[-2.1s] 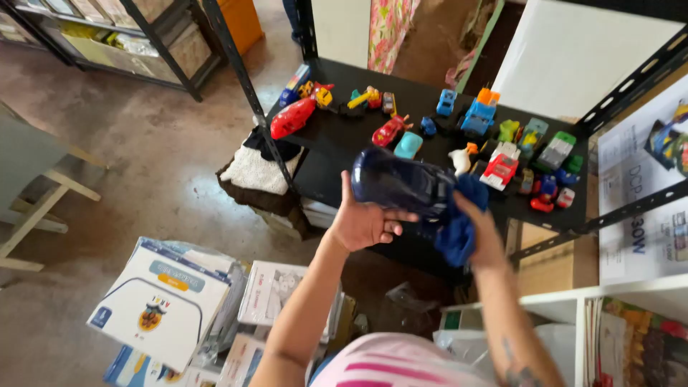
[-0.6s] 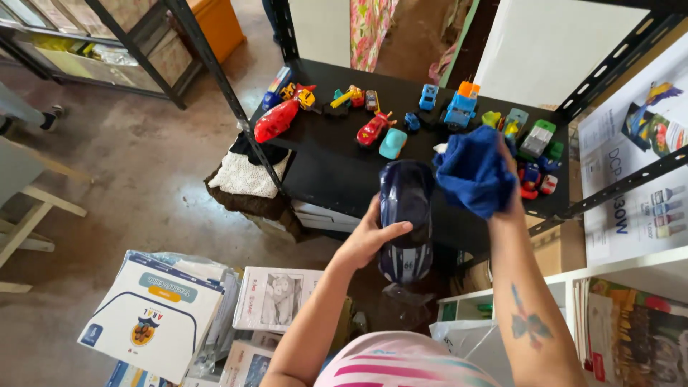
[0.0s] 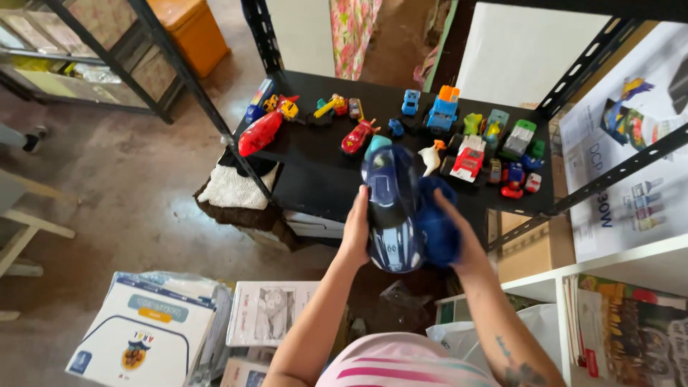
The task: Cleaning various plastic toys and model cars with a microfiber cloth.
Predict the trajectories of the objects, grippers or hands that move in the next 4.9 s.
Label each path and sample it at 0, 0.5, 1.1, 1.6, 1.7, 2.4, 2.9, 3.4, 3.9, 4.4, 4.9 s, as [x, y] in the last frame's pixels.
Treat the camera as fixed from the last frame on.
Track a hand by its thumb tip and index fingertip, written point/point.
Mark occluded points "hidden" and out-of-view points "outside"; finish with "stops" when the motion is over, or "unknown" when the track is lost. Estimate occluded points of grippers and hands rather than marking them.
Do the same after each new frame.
blue microfiber cloth: [437, 224] [384, 230] [363, 232] [389, 187] [401, 184] [500, 268] outside hidden hidden hidden outside
large dark blue model car: [392, 209] [365, 209] [333, 194] [367, 230] [379, 225] [486, 187] outside hidden hidden hidden hidden
left hand: [364, 189]/[370, 183] [351, 181]/[377, 193] [323, 167]/[357, 168] [363, 181]/[390, 189] [374, 186]/[398, 196] [475, 238]/[458, 160] outside unknown
right hand: [440, 186]/[422, 192] [371, 248]/[375, 214] [366, 268]/[354, 228] [368, 213]/[369, 180] [389, 177]/[395, 149] [471, 242]/[493, 242] outside unknown

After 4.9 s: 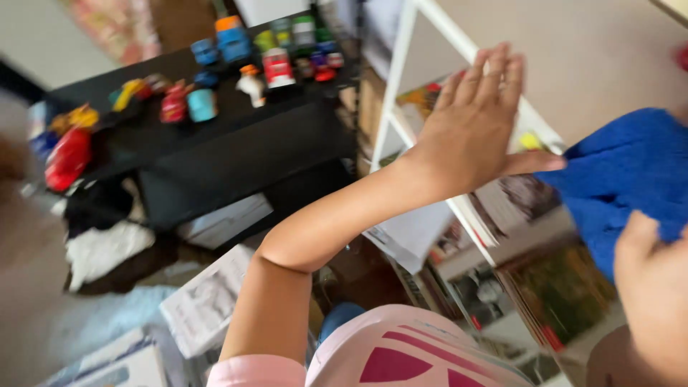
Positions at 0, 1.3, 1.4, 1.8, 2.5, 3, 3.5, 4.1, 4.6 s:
blue microfiber cloth: [623, 177] [252, 131] [255, 132] [249, 118] [235, 158] [228, 154] [226, 178] [219, 180] [231, 177]
small turquoise toy car: [201, 104] [201, 104] [197, 99] [203, 101] [222, 170] [204, 195] [213, 186] [214, 179] [216, 173]
left hand: [559, 166]/[516, 55] [213, 116]/[179, 109] [214, 111]/[180, 102] [220, 105]/[185, 99] [217, 160]/[202, 164] [200, 184]/[205, 186] [223, 181]/[233, 174] [229, 186]/[245, 192] [208, 175]/[224, 189]
right hand: [656, 205]/[657, 203] [249, 94]/[258, 109] [256, 96]/[261, 109] [256, 79]/[250, 94] [223, 155]/[225, 141] [220, 139]/[216, 122] [217, 173]/[216, 163] [210, 180]/[210, 165] [211, 180]/[212, 159]

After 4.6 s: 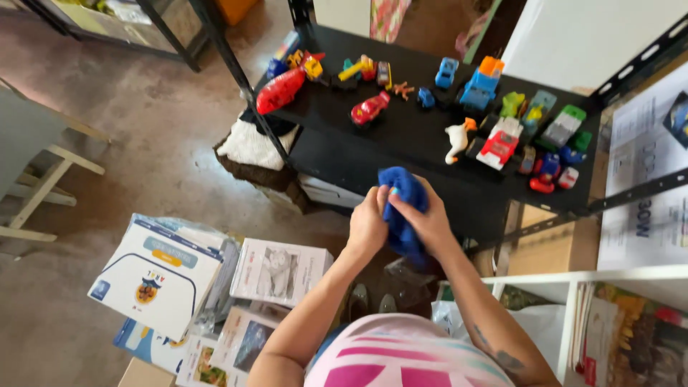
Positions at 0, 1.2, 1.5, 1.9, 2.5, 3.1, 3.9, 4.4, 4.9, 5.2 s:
blue microfiber cloth: [403, 206] [406, 161] [405, 195] [465, 181] [445, 174] [409, 160] [422, 188] [415, 167] [428, 185] [402, 188]
small turquoise toy car: [393, 193] [389, 126] [392, 150] [394, 164] [398, 178] [374, 146] [408, 159] [410, 178] [411, 192] hidden
left hand: [386, 189]/[386, 205] [366, 130]/[388, 149] [393, 155]/[392, 132] [416, 190]/[387, 143] [414, 207]/[387, 150] [351, 179]/[349, 144] [404, 160]/[395, 135] [393, 159]/[400, 170] [411, 167]/[420, 178] [402, 171]/[408, 181]
right hand: [386, 199]/[399, 177] [364, 194]/[394, 150] [374, 203]/[390, 166] [532, 176]/[473, 138] [414, 185]/[426, 146] [405, 149]/[414, 134] [419, 161]/[426, 153] [395, 177]/[404, 152] [411, 147]/[416, 155] [390, 181]/[399, 164]

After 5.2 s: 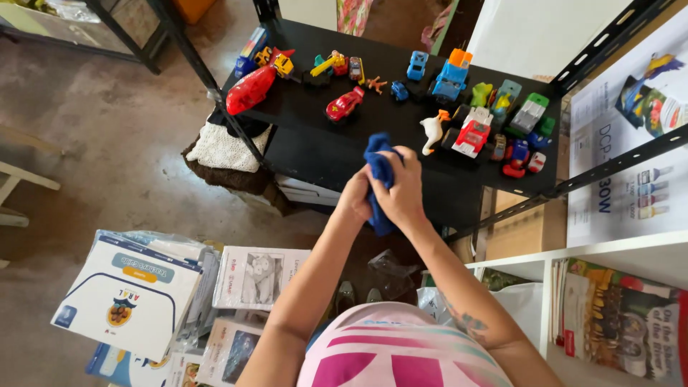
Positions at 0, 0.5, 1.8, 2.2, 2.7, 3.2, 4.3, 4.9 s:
blue microfiber cloth: [378, 177] [381, 172] [435, 165] [591, 244] outside outside outside [506, 231]
small turquoise toy car: hidden hidden [388, 139] [554, 192] outside outside outside hidden
left hand: [378, 161]/[385, 170] [369, 149]/[373, 152] [361, 126]/[370, 119] [523, 166]/[533, 157] outside outside outside [478, 189]/[469, 139]
right hand: [366, 171]/[374, 153] [361, 173]/[376, 138] [404, 173]/[425, 132] [540, 228]/[606, 202] outside outside outside [505, 228]/[552, 193]

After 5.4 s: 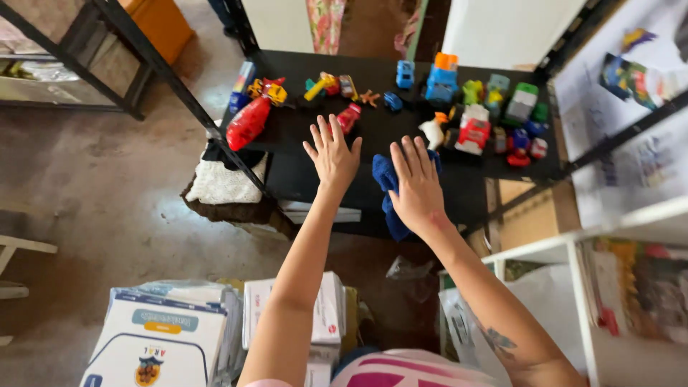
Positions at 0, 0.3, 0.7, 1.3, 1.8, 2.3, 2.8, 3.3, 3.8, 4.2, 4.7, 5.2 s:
blue microfiber cloth: [387, 188] [376, 169] [381, 157] [436, 196] [410, 219] [372, 226] [372, 223] [388, 219] [384, 223] [363, 235] [336, 236] [373, 217]
red toy race car: [348, 117] [344, 127] [352, 137] [360, 160] [359, 191] [362, 210] [365, 228] [368, 243] [359, 233] [359, 230] [359, 226] [359, 222]
left hand: [361, 141]/[331, 117] [355, 140]/[330, 126] [362, 148]/[344, 141] [313, 177]/[336, 143] [316, 167]/[359, 163] [363, 198]/[348, 172] [342, 191]/[357, 193] [354, 204]/[367, 202] [341, 197]/[357, 196] [336, 204]/[343, 199] [325, 216]/[331, 199] [363, 225]/[347, 198]
right hand: [392, 190]/[394, 144] [373, 157]/[385, 135] [372, 131]/[374, 123] [468, 187]/[461, 166] [396, 225]/[404, 188] [376, 235]/[360, 192] [371, 227]/[360, 192] [404, 227]/[371, 201] [398, 236]/[369, 205] [347, 257]/[361, 200] [347, 255]/[333, 219] [367, 201]/[359, 207]

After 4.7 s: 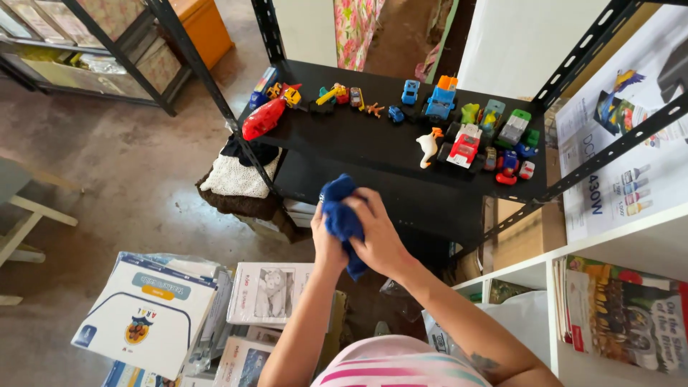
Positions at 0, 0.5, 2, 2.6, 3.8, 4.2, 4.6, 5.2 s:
blue microfiber cloth: [342, 217] [378, 206] [405, 213] [391, 211] [479, 226] [459, 198] [402, 246] [416, 187]
red toy race car: [362, 205] [362, 200] [384, 217] [379, 187] [422, 203] [401, 203] [311, 198] [392, 154]
left hand: [335, 200]/[341, 186] [367, 206]/[355, 181] [365, 220]/[370, 218] [369, 201]/[384, 207] [405, 226]/[391, 187] [388, 238]/[375, 192] [253, 186]/[314, 149] [404, 189]/[376, 162]
right hand: [350, 237]/[341, 200] [374, 191]/[367, 196] [413, 201]/[410, 191] [376, 210]/[385, 177] [435, 237]/[493, 206] [443, 200]/[461, 163] [373, 257]/[404, 219] [405, 164]/[415, 159]

